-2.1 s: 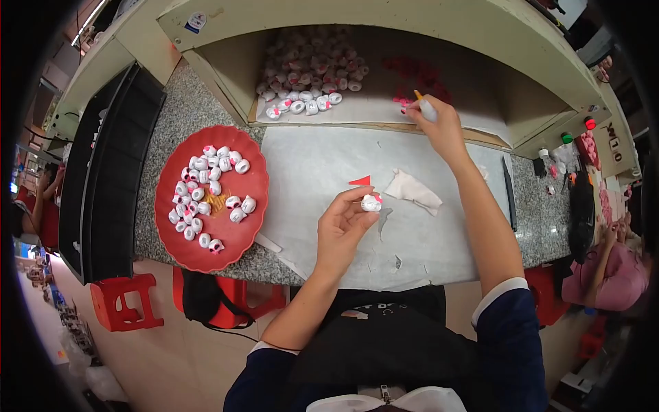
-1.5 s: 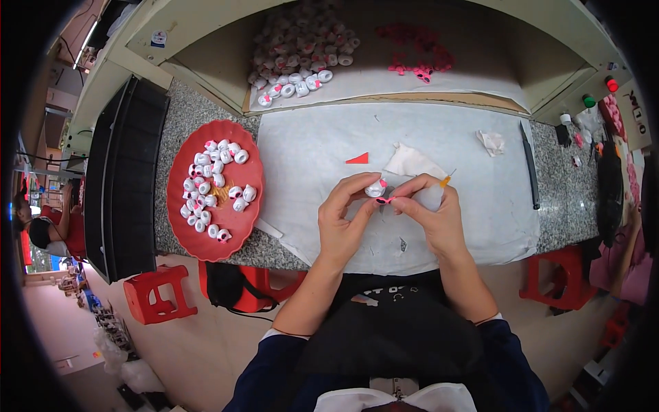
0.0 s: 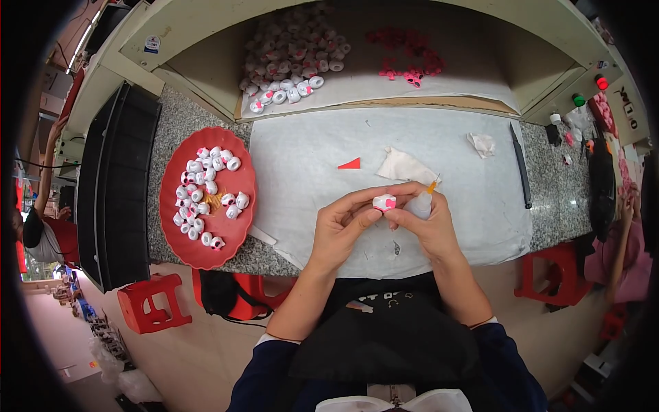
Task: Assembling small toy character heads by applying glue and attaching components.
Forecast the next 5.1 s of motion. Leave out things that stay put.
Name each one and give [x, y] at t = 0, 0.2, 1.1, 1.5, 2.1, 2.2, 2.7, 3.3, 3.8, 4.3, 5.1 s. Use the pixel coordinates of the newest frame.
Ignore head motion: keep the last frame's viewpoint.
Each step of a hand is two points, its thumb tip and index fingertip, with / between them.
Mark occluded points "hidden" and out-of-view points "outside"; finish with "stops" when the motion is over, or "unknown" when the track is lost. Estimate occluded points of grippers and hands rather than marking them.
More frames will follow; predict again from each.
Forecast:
translucent glue bottle with yellow nozzle: [421, 203] [421, 203] [430, 204] [426, 199] [411, 194] [413, 194] [416, 190] [434, 208] [423, 223] stops
white toy cat head with pink bow: [384, 202] [385, 202] [402, 200] [395, 197] [290, 206] [275, 208] [217, 213] stops
white toy cat head with pink bow: hidden hidden hidden hidden hidden hidden [348, 78] [359, 186] [360, 188] [361, 189] [368, 194]
left hand: [380, 215]/[382, 188] [379, 215]/[381, 189] [389, 211]/[395, 192] [386, 209]/[393, 192] [305, 133]/[300, 107] [331, 87]/[330, 68] [354, 90]/[353, 73] [363, 199]/[352, 170] [365, 202]/[356, 172] [364, 201]/[355, 174] [372, 208]/[367, 179]
right hand: [388, 213]/[387, 194] [388, 213]/[387, 194] [399, 212]/[402, 194] [395, 206]/[398, 187] [407, 211]/[407, 185] [408, 208]/[409, 185] [413, 204]/[411, 172] [421, 217]/[448, 199] [404, 236]/[435, 218] [407, 235]/[437, 219] [401, 237]/[430, 220]

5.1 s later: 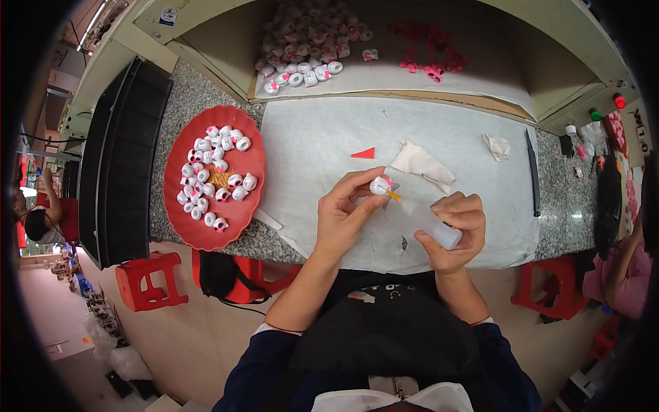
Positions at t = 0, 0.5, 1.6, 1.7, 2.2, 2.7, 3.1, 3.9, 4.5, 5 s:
translucent glue bottle with yellow nozzle: [432, 224] [438, 219] [427, 76] [442, 115] [441, 188] [441, 199] [435, 197] [430, 202] [430, 202] [434, 205]
white toy cat head with pink bow: [381, 185] [378, 182] [372, 174] [376, 178] [386, 195] [385, 188] [388, 193] [396, 202] [398, 200] [399, 206]
tiny pink toy sunglasses: hidden hidden [414, 74] [406, 120] [406, 185] [393, 203] [392, 201] hidden hidden hidden
left hand: [384, 200]/[381, 170] [382, 197]/[377, 165] [375, 190]/[368, 161] [378, 193]/[370, 162] [390, 211]/[389, 179] [384, 203]/[384, 177] [388, 208]/[389, 181] [391, 213]/[396, 192] stops
right hand: [412, 233]/[443, 218] [422, 227]/[451, 214] [422, 83]/[423, 75] [419, 124]/[419, 120] [413, 189]/[418, 183] [406, 205]/[409, 200] [401, 205]/[410, 197] [396, 218]/[400, 192] [400, 211]/[399, 191] [401, 217]/[400, 195]

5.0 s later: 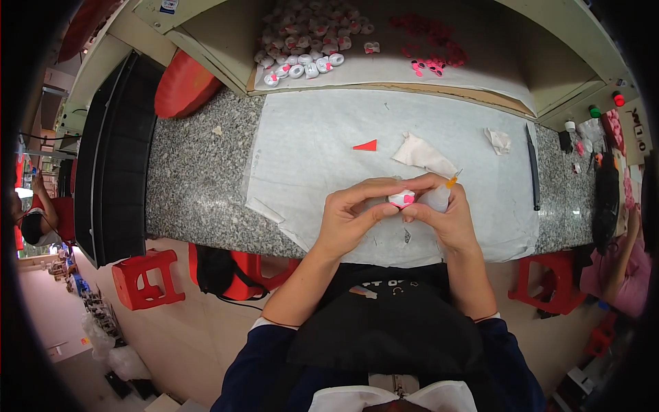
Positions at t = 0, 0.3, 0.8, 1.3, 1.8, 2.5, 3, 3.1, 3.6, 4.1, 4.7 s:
translucent glue bottle with yellow nozzle: [438, 198] [438, 197] [438, 202] [447, 170] [413, 204] [479, 177] [478, 182] [482, 182] [474, 174] [461, 171] [441, 204]
white toy cat head with pink bow: [402, 199] [402, 197] [403, 206] [389, 179] hidden hidden hidden hidden [257, 159] stops
white toy cat head with pink bow: [372, 47] [372, 47] [372, 47] [372, 47] [372, 47] [372, 47] [372, 47] [372, 47] [378, 98] [382, 173] [373, 171]
folded white tissue: [423, 154] [423, 154] [423, 154] [413, 151] [387, 188] [449, 170] [452, 172] [455, 172] [448, 170] stops
red scalloped plastic plate: [187, 84] [187, 84] [187, 84] [187, 84] [187, 84] [194, 167] [203, 166] [221, 159] stops
left hand: [393, 209]/[398, 185] [393, 211]/[400, 185] [398, 221]/[401, 200] [391, 194]/[389, 171] [381, 194]/[384, 175] [223, 156]/[208, 144] [249, 129]/[252, 99] [276, 128]/[285, 99] [370, 50]/[373, 42] [389, 177]/[391, 167] [375, 184]/[368, 159]
right hand: [405, 209]/[403, 187] [405, 211]/[404, 187] [406, 217]/[403, 196] [434, 170]/[434, 150] [406, 200]/[397, 185] [461, 174]/[469, 146] [462, 176]/[469, 150] [463, 176]/[472, 150] [462, 180]/[481, 148] [455, 185]/[453, 155] [419, 216]/[452, 198]

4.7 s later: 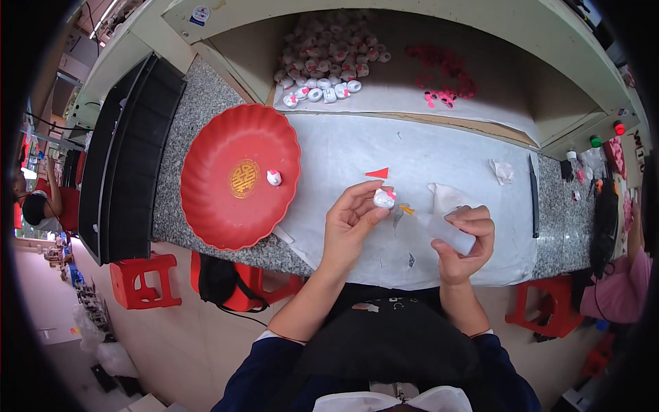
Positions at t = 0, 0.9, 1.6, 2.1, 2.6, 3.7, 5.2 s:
translucent glue bottle with yellow nozzle: [447, 232] [441, 239] [440, 240] [441, 237] [460, 114] [440, 216] [436, 219]
white toy cat head with pink bow: [384, 198] [384, 199] [388, 204] [388, 201] [379, 197] [385, 201] [402, 214]
left hand: [386, 211]/[381, 186] [385, 212]/[380, 184] [391, 218]/[388, 191] [389, 215]/[389, 191] [383, 208]/[376, 185] [387, 214]/[383, 189] [397, 225]/[402, 205]
right hand: [426, 242]/[457, 226] [420, 248]/[450, 233] [420, 248]/[448, 234] [417, 244]/[447, 230] [447, 125]/[451, 112] [411, 217]/[414, 212] [408, 227]/[409, 210]

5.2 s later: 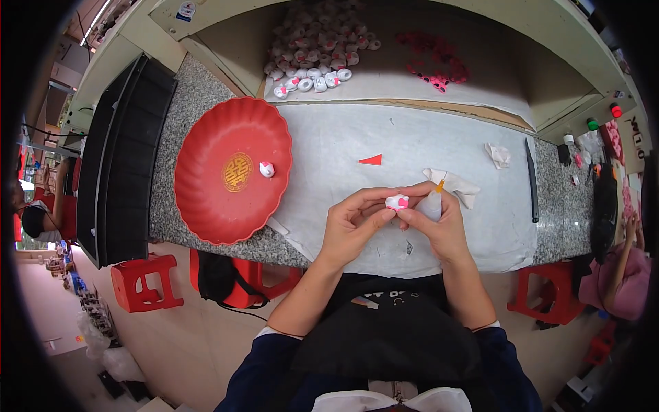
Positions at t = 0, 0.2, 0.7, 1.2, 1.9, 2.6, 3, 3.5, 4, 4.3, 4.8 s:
translucent glue bottle with yellow nozzle: [430, 204] [428, 203] [439, 206] [455, 199] hidden hidden [461, 204] [449, 187] [453, 220] [450, 220] [436, 210]
white toy cat head with pink bow: [396, 202] [395, 200] [405, 200] [229, 131] stops
left hand: [390, 212]/[395, 191] [390, 213]/[391, 190] [392, 222]/[399, 199] [254, 207]/[231, 167] [140, 200]/[142, 198] [135, 170]/[124, 159] [142, 175]/[135, 160] [178, 173]/[181, 129] [291, 63]/[286, 50] [301, 28]/[292, 16] [356, 119]/[361, 107]
right hand: [401, 214]/[402, 196] [401, 214]/[400, 196] [413, 210]/[412, 189] [442, 183]/[445, 165] [439, 173]/[446, 162] [444, 177]/[449, 175] [449, 191]/[454, 185] [431, 181]/[435, 177] [433, 213]/[437, 206] [425, 216]/[430, 206] [431, 220]/[434, 193]

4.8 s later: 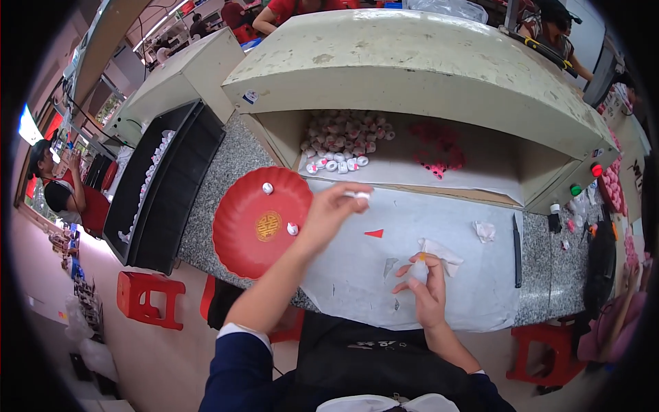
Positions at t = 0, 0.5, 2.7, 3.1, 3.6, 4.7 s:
translucent glue bottle with yellow nozzle: [418, 273] [442, 249] hidden [414, 282] [423, 276] [444, 259]
white toy cat head with pink bow: [360, 197] [373, 243] [379, 252] [381, 255] [379, 252] [376, 251]
left hand: [363, 201]/[368, 192] [375, 253]/[371, 234] [379, 264]/[379, 240] [383, 266]/[382, 243] [382, 263]/[383, 243] [378, 262]/[375, 239]
right hand: [413, 281]/[417, 260] [436, 256]/[451, 244] unknown

